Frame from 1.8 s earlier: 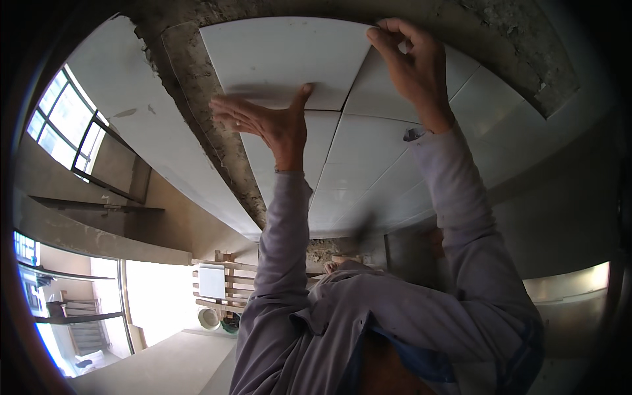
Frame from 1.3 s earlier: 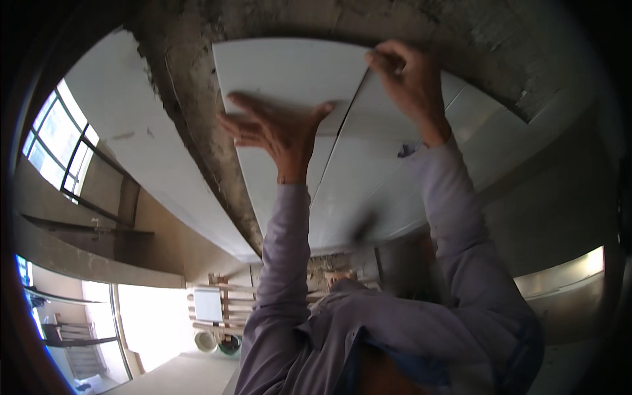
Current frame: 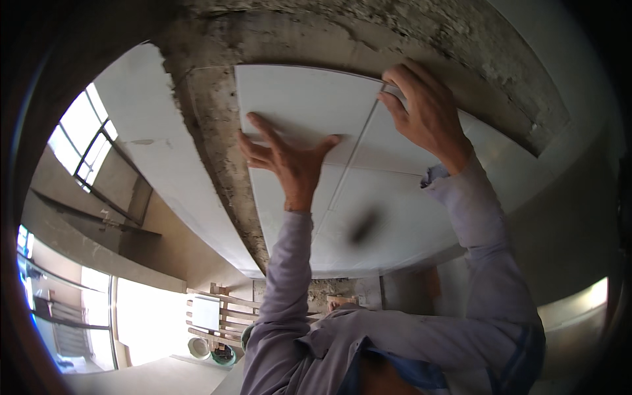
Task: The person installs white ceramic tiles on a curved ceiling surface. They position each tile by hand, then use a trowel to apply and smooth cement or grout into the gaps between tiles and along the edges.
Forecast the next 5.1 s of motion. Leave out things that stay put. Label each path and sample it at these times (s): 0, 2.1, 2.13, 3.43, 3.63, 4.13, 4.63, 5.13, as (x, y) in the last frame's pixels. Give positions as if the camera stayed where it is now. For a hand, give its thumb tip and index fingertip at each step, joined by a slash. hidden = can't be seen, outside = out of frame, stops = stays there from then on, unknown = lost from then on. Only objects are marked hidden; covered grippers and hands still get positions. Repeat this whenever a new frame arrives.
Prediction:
white ceramic tile: (304, 111) (310, 126) (310, 126) (307, 125) (307, 129) (310, 124) (307, 131) (306, 114)
left hand: (339, 140)/(249, 119) (266, 153)/(254, 154) (266, 153)/(254, 154) (322, 160)/(246, 149) (349, 169)/(268, 147) (352, 170)/(268, 148) (351, 165)/(268, 152) (346, 166)/(262, 153)
right hand: (389, 89)/(394, 82) (400, 79)/(403, 69) (401, 79)/(404, 69) (394, 81)/(403, 82) (390, 80)/(397, 80) (391, 79)/(399, 79) (388, 81)/(398, 81) (389, 85)/(385, 74)

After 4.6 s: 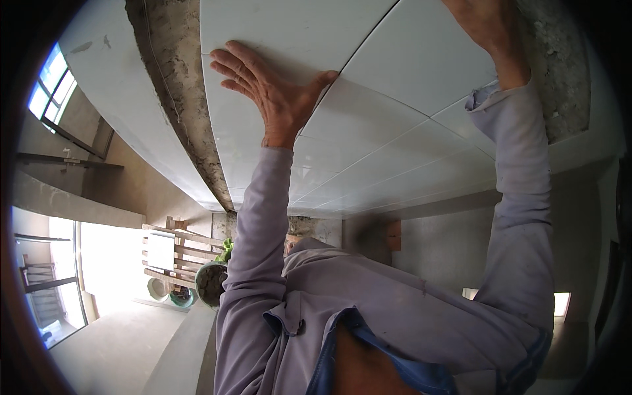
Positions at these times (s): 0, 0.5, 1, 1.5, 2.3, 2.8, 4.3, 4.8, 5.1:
white ceramic tile: (286, 22) (291, 2) (289, 2) (298, 1) (298, 1) (298, 1) outside outside outside
left hand: (338, 79)/(229, 49) (331, 80)/(222, 50) (328, 80)/(220, 49) (256, 30)/(172, 20) (239, 100)/(207, 86) (223, 66)/(215, 59) (373, 6)/outside outside outside
right hand: outside outside outside outside (355, 79)/(372, 85) (353, 84)/(369, 85) (306, 260)/(305, 255) (309, 228)/(312, 227) (306, 119)/(299, 115)

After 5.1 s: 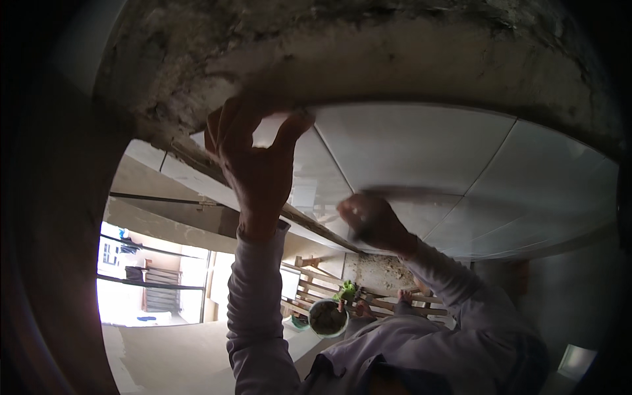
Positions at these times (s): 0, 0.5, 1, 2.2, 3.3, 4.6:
putty knife with green and black handle: hidden hidden hidden (331, 297) (363, 293) (338, 319)
left hand: (304, 117)/(282, 110) (304, 167)/(229, 168) (339, 171)/(270, 164) (387, 340)/(378, 335) (377, 341)/(371, 337) (380, 335)/(376, 335)
right hand: (345, 217)/(344, 211) (360, 198)/(358, 182) (338, 186)/(316, 161) (344, 278)/(344, 278) (365, 286)/(368, 286) (334, 319)/(338, 317)

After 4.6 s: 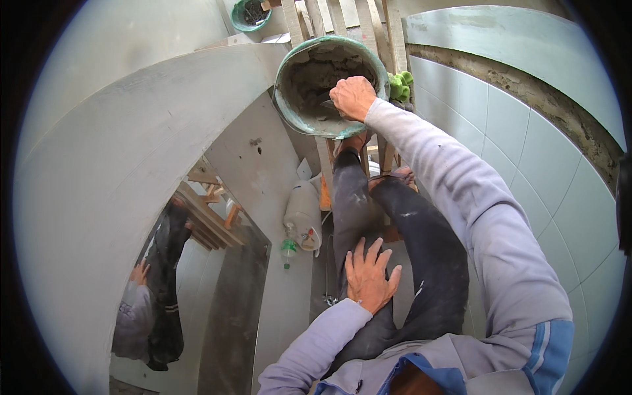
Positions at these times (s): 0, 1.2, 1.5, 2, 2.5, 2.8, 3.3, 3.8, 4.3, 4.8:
left hand: (398, 269)/(389, 252) (382, 226)/(377, 208) (376, 219)/(370, 199) (418, 228)/(408, 199) (464, 236)/(450, 194) (455, 209)/(438, 176) (473, 217)/(452, 178) (458, 206)/(441, 173) (426, 181)/(410, 156) (446, 186)/(426, 158)

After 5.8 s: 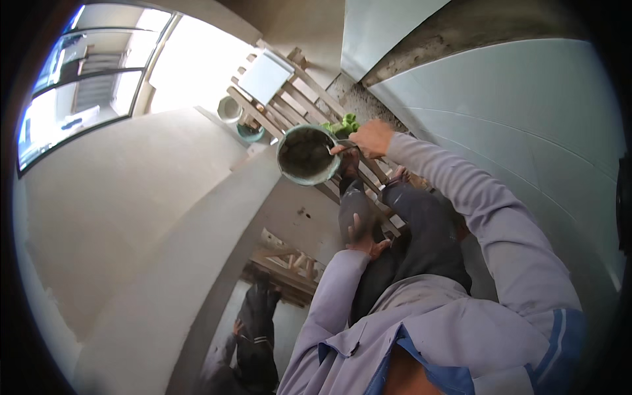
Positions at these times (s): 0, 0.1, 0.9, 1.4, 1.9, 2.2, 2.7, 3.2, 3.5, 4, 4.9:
putty knife with green and black handle: (351, 143) (343, 147) (325, 153) (317, 155) (324, 157) (364, 148) hidden hidden hidden hidden hidden
left hand: (387, 240)/(371, 214) (386, 240)/(370, 216) (391, 229)/(381, 219) (391, 232)/(381, 222) (385, 221)/(375, 211) (363, 202)/(353, 190) (336, 189)/(327, 175) (329, 186)/(324, 178) (330, 171)/(329, 170) (316, 174)/(310, 164) (315, 172)/(311, 162)
right hand: (367, 143)/(367, 135) (353, 150)/(355, 148) (310, 158)/(312, 159) (324, 150)/(316, 154) (338, 155)/(323, 154) (385, 166)/(364, 139) unknown

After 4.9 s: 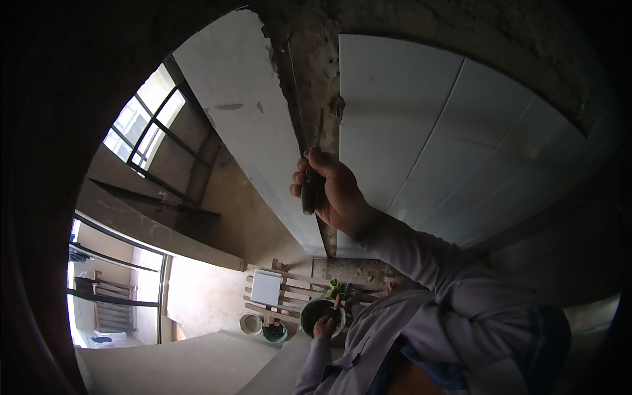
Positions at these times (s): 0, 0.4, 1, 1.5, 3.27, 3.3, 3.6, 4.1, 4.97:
putty knife with green and black handle: (315, 158) (348, 137) (358, 127) (333, 139) (371, 122) (368, 125) (332, 137) (332, 140) (378, 127)
left hand: (333, 320)/(328, 318) (332, 318)/(327, 316) (331, 314)/(328, 312) (329, 316)/(325, 314) (329, 311)/(327, 310) (329, 311)/(327, 309) (338, 302)/(336, 300) (339, 305)/(338, 309) (337, 300)/(336, 303)
right hand: (313, 149)/(307, 158) (349, 134)/(340, 140) (359, 126)/(352, 134) (333, 127)/(325, 140) (376, 116)/(360, 126) (376, 121)/(359, 130) (332, 131)/(327, 142) (334, 136)/(328, 143) (382, 121)/(367, 132)

